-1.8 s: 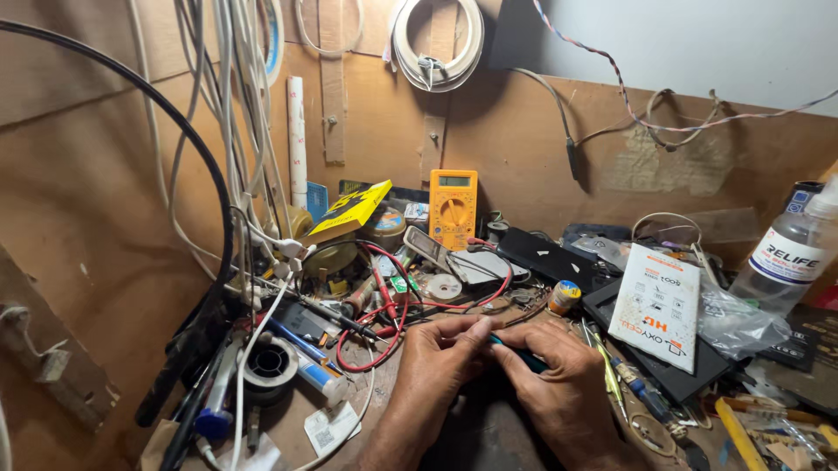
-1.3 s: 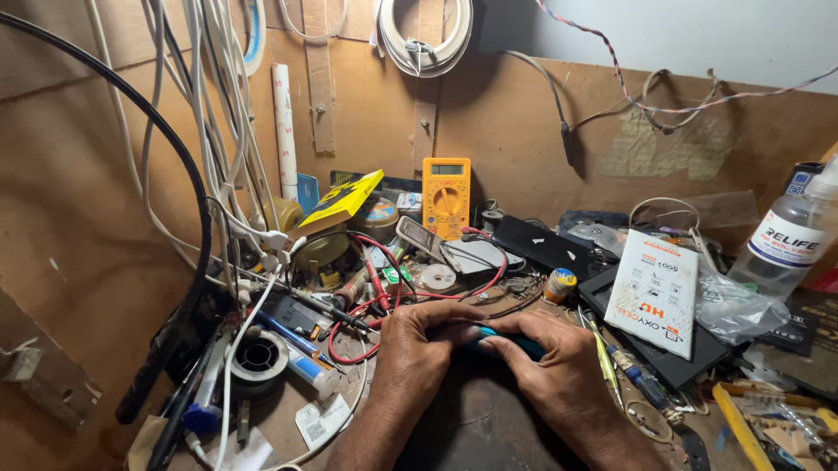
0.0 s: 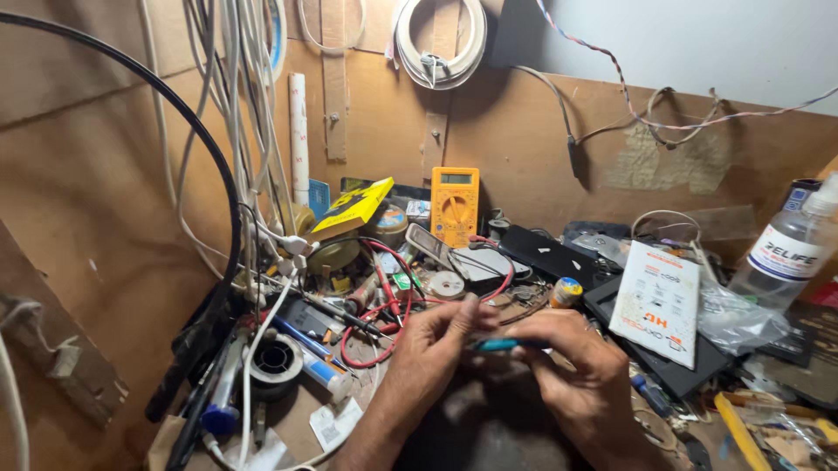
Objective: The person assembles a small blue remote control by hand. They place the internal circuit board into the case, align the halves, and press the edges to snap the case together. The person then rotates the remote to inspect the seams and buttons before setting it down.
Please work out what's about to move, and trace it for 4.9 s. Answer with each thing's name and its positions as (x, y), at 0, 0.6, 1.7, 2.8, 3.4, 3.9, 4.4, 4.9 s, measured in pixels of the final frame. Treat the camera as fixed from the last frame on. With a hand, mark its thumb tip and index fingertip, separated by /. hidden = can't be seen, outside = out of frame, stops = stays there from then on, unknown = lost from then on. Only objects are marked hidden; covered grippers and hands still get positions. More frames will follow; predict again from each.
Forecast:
small blue and black keypad device (remote control): (495, 345) (461, 307) (452, 335) (456, 339) (454, 334) (458, 342) stops
left hand: (479, 311)/(495, 320) (467, 316)/(469, 304) (462, 302)/(457, 304) (467, 309)/(448, 300) (453, 298)/(439, 286) (465, 306)/(442, 307) (460, 308)/(439, 306) (453, 308)/(450, 307)
right hand: (519, 354)/(514, 332) (506, 353)/(515, 346) (541, 359)/(546, 350) (488, 360)/(489, 353) (495, 353)/(485, 332) (498, 352)/(499, 347) (495, 355)/(488, 356) (494, 350)/(477, 356)

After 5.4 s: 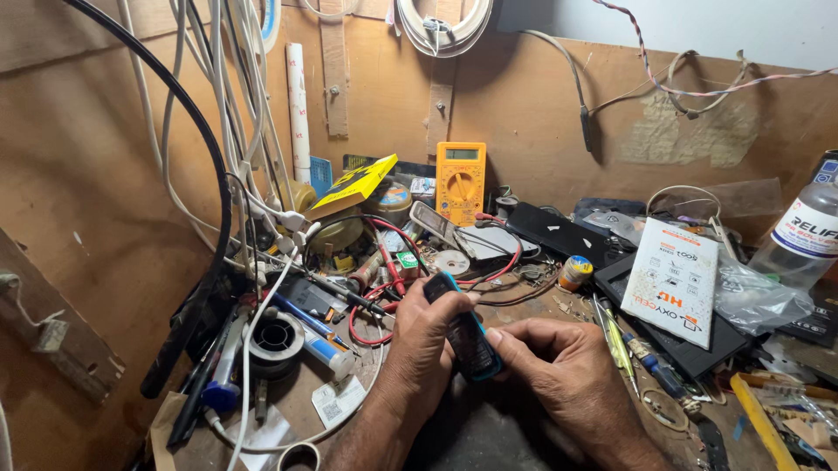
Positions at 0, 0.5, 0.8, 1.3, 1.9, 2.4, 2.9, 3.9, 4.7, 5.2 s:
small blue and black keypad device (remote control): (463, 327) (462, 328) (462, 325) (463, 326) (484, 321) (492, 331) (489, 331) (498, 332) (506, 323) (502, 312)
left hand: (467, 298)/(454, 287) (472, 299)/(455, 283) (465, 290)/(455, 278) (474, 294)/(456, 276) (488, 315)/(482, 301) (497, 329)/(496, 313) (498, 329)/(500, 311) (497, 328)/(501, 312) (505, 329)/(494, 287) (484, 296)/(481, 290)
right hand: (496, 342)/(484, 344) (492, 343)/(482, 349) (496, 333)/(481, 339) (495, 339)/(485, 344) (519, 328)/(519, 309) (517, 338)/(509, 321) (522, 333)/(512, 322) (533, 312)/(508, 311) (543, 306)/(534, 300) (524, 316)/(522, 296)

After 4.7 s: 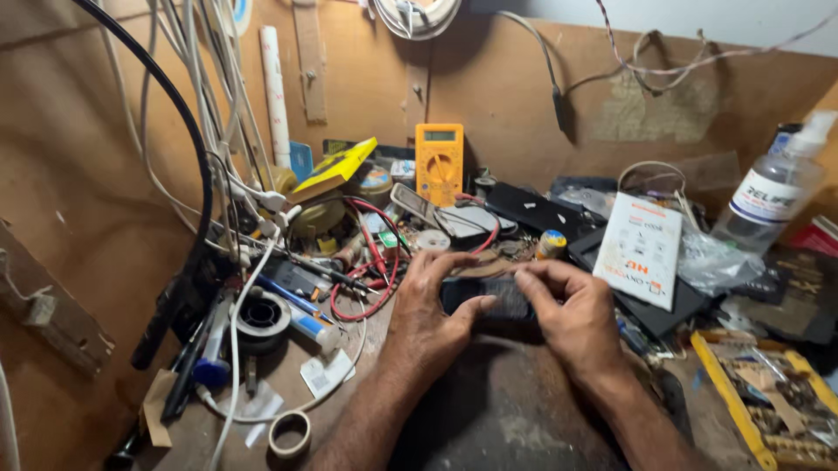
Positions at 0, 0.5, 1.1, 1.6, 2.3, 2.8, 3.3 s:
left hand: (486, 303)/(474, 264) (465, 273)/(462, 268) (456, 302)/(470, 284) (468, 296)/(474, 280) (488, 310)/(486, 283) (486, 301)/(487, 280) (491, 303)/(476, 276)
right hand: (523, 281)/(514, 276) (504, 291)/(502, 273) (493, 306)/(494, 290) (494, 299)/(495, 283) (510, 318)/(511, 297) unknown

